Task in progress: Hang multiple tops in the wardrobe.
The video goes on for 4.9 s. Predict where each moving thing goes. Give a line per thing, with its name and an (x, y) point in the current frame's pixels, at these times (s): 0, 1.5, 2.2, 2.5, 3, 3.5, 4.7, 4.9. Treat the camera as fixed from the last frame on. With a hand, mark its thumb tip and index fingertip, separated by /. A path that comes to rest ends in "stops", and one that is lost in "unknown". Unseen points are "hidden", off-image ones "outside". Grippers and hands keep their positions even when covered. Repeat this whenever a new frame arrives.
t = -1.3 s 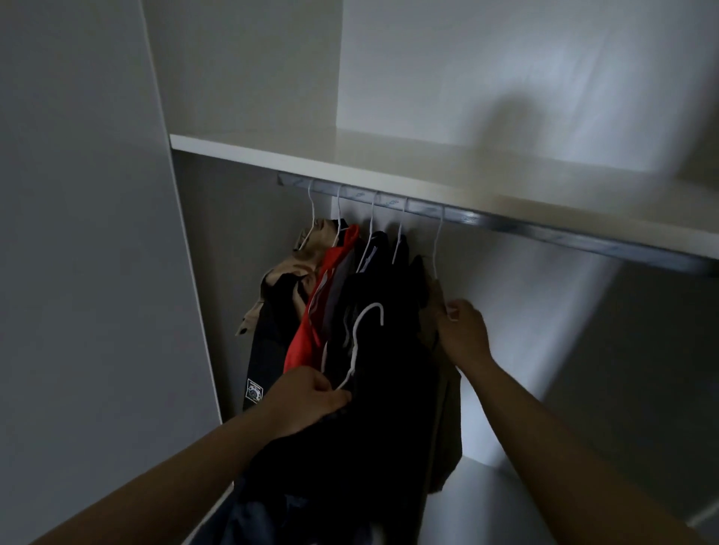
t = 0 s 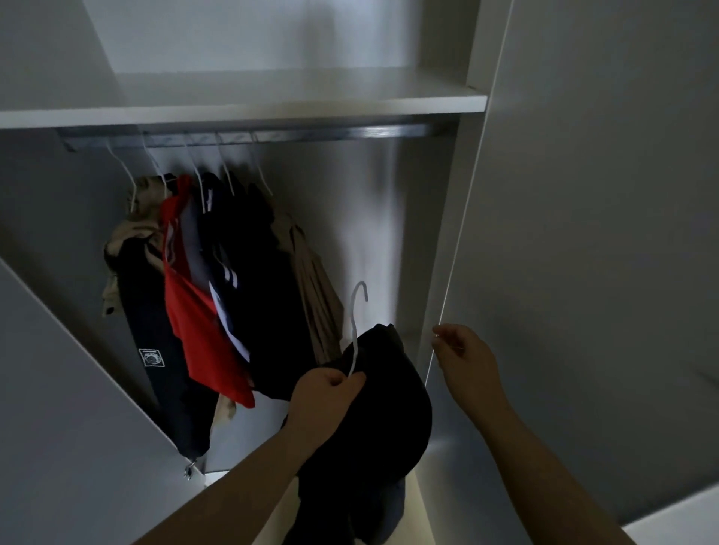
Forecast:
dark hooded jacket on hanger: (365, 438) (330, 296) (335, 287) (329, 284) (334, 294) (338, 310) stops
left hand: (361, 373)/(334, 400) (326, 187)/(313, 205) (332, 172)/(318, 188) (332, 172)/(319, 185) (334, 196)/(326, 202) (357, 232)/(352, 215) (624, 526)/(637, 500) outside
right hand: (436, 338)/(431, 331) (409, 229)/(407, 222) (407, 231)/(407, 225) (410, 238)/(410, 231) (404, 235)/(404, 228) (410, 241)/(409, 232) outside outside

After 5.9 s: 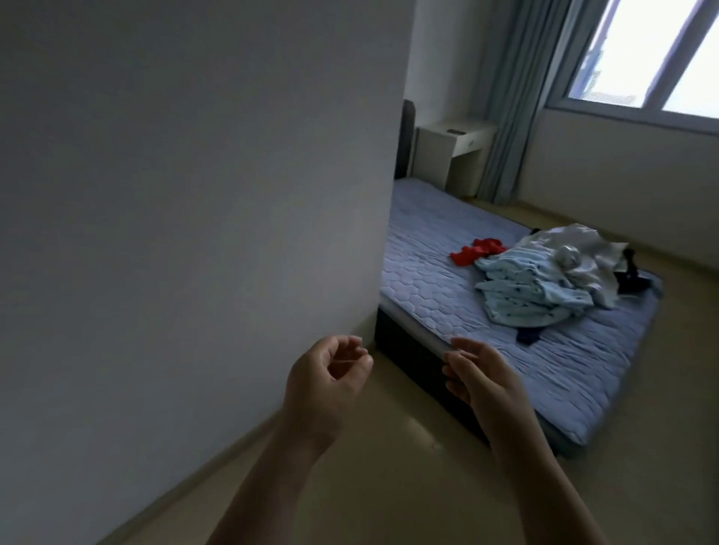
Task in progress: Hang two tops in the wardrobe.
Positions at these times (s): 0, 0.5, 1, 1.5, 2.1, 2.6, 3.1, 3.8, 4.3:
left hand: (367, 357)/(365, 346) (600, 357)/(597, 345) (643, 297)/(641, 290) outside outside outside outside outside outside
right hand: (452, 357)/(447, 342) (685, 373)/(683, 361) outside outside outside outside outside outside outside

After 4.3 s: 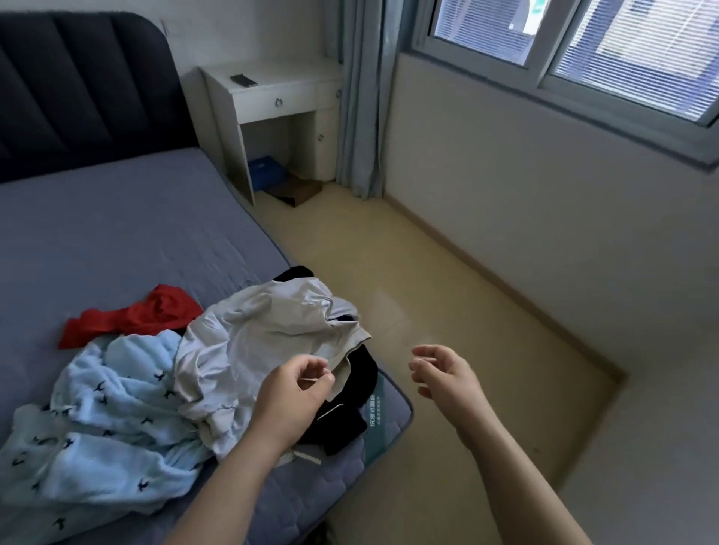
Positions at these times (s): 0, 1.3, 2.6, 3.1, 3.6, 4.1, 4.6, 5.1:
white RUN jacket on pink hanger: (258, 354) (258, 354) (258, 354) (258, 354) (258, 354) (258, 354) (269, 325) (268, 333)
left hand: (330, 373)/(331, 366) (398, 247)/(397, 242) (348, 206)/(344, 205) (304, 202)/(300, 201) (287, 233)/(284, 236) (281, 267)/(274, 286) (281, 284)/(283, 284) (288, 313)/(287, 313)
right hand: (414, 363)/(410, 353) (431, 221)/(423, 220) (361, 182)/(357, 182) (314, 178)/(310, 181) (284, 206)/(283, 209) (289, 242)/(286, 243) (290, 257)/(287, 258) (288, 263)/(286, 265)

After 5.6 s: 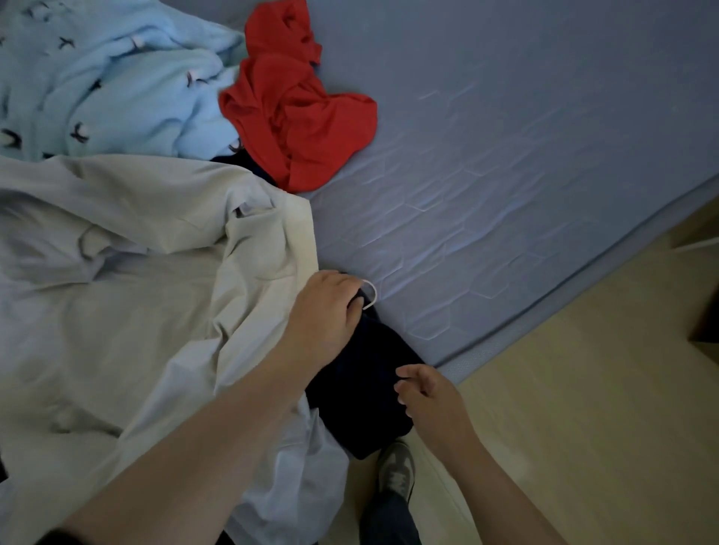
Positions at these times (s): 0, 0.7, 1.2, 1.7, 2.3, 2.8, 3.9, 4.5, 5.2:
white RUN jacket on pink hanger: (169, 320) (179, 323) outside outside hidden hidden (82, 398) (76, 412) hidden
dark navy top on white hanger: (362, 388) (362, 388) (362, 388) (362, 388) (362, 388) (362, 388) (349, 356) (337, 351) (71, 508)
left hand: (357, 299)/(358, 289) (316, 294)/(305, 321) (80, 314)/(62, 388) outside unknown
right hand: (401, 379)/(393, 371) (415, 373)/(406, 365) (418, 369)/(403, 359) (281, 441)/(269, 412) unknown

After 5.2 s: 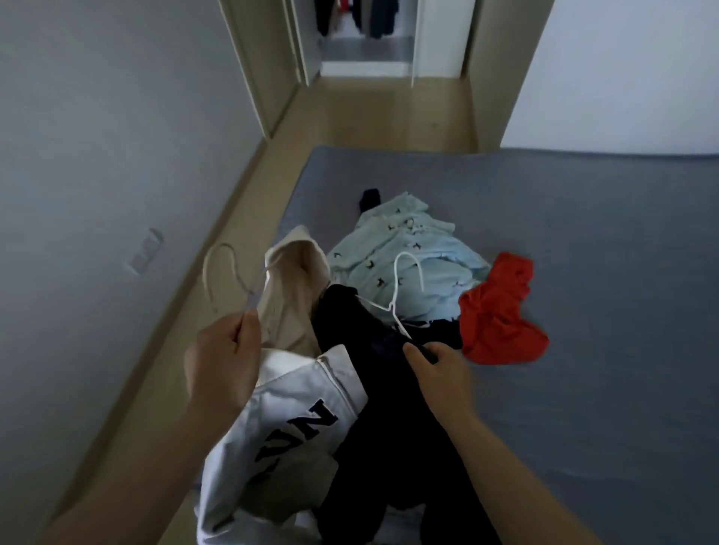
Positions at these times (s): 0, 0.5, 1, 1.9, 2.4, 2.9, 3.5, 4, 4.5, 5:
white RUN jacket on pink hanger: (281, 416) outside hidden hidden hidden outside outside outside outside outside
dark navy top on white hanger: (393, 433) (298, 330) hidden outside outside outside outside outside outside (18, 11)
left hand: (247, 312)/(240, 354) outside unknown
right hand: (407, 346)/(417, 371) (295, 177)/(315, 248) unknown

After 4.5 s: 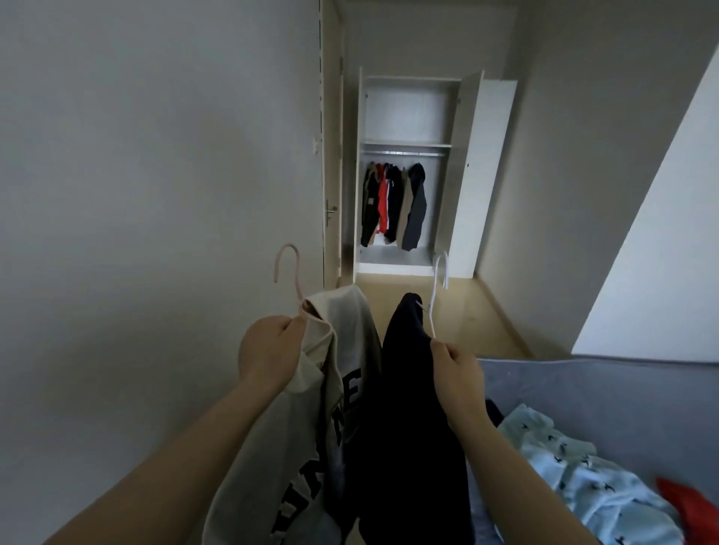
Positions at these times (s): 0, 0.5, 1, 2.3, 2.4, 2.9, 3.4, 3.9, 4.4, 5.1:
white RUN jacket on pink hanger: (303, 433) (342, 325) (369, 281) (447, 275) (451, 282) (469, 300) (479, 324) (483, 339) (483, 331) (466, 265)
dark navy top on white hanger: (413, 438) (418, 334) (432, 294) (477, 307) (478, 318) (483, 363) (488, 389) (489, 406) (485, 394) (496, 307)
left hand: (297, 310)/(285, 346) (345, 255)/(339, 272) (369, 236)/(366, 244) (468, 261)/(455, 264) (471, 272)/(461, 272) (493, 304)/(480, 306) (504, 339)/(491, 339) (512, 360)/(500, 358) (510, 345)/(498, 348) (489, 253)/(476, 256)
right hand: (436, 346)/(438, 367) (436, 274)/(435, 290) (447, 250)/(449, 266) (503, 300)/(503, 304) (505, 316)/(503, 322) (519, 376)/(516, 381) (517, 400)/(525, 408) (538, 416)/(536, 414) (521, 403)/(519, 394) (535, 291)/(529, 288)

